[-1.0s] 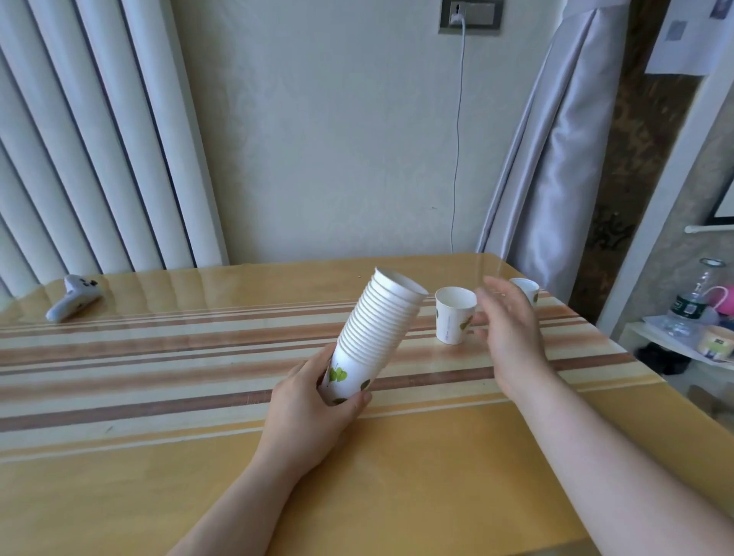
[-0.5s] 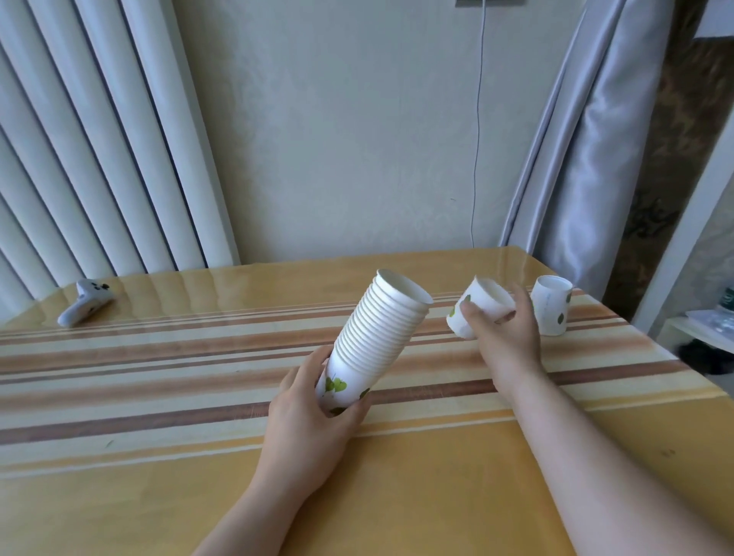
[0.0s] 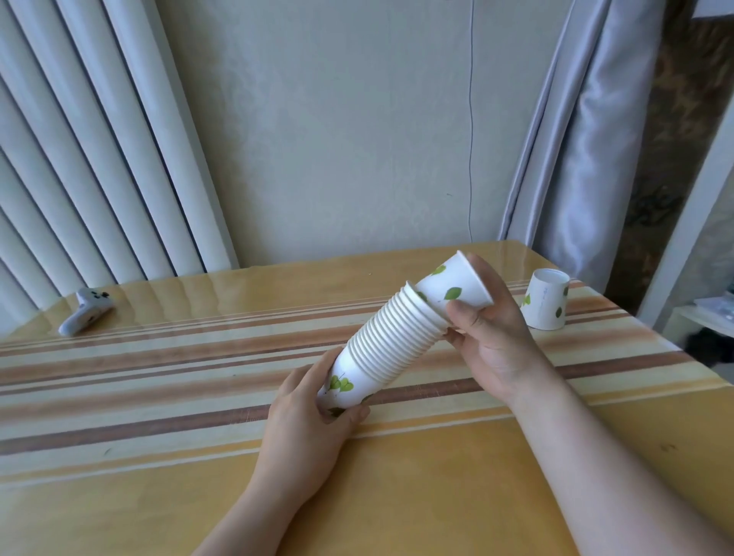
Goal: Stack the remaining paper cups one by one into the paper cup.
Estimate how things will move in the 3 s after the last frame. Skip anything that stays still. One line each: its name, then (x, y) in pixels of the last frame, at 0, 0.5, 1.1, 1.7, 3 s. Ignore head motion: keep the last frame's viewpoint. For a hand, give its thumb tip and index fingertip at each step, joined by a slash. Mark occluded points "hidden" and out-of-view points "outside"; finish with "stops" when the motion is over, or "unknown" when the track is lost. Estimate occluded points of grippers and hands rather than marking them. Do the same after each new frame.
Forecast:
stack of white paper cups with green leaves: (383, 347) (372, 338) (373, 341) (374, 342) (371, 290)
white paper cup with green leaves: (546, 299) (546, 299) (560, 330) (458, 253) hidden
left hand: (363, 407)/(356, 351) (361, 402)/(339, 348) (361, 403)/(338, 350) (363, 403)/(337, 351) (366, 412)/(349, 404)
right hand: (435, 305)/(454, 259) (520, 270)/(537, 234) (549, 353)/(559, 305) (445, 264)/(503, 208) (361, 350)/(376, 328)

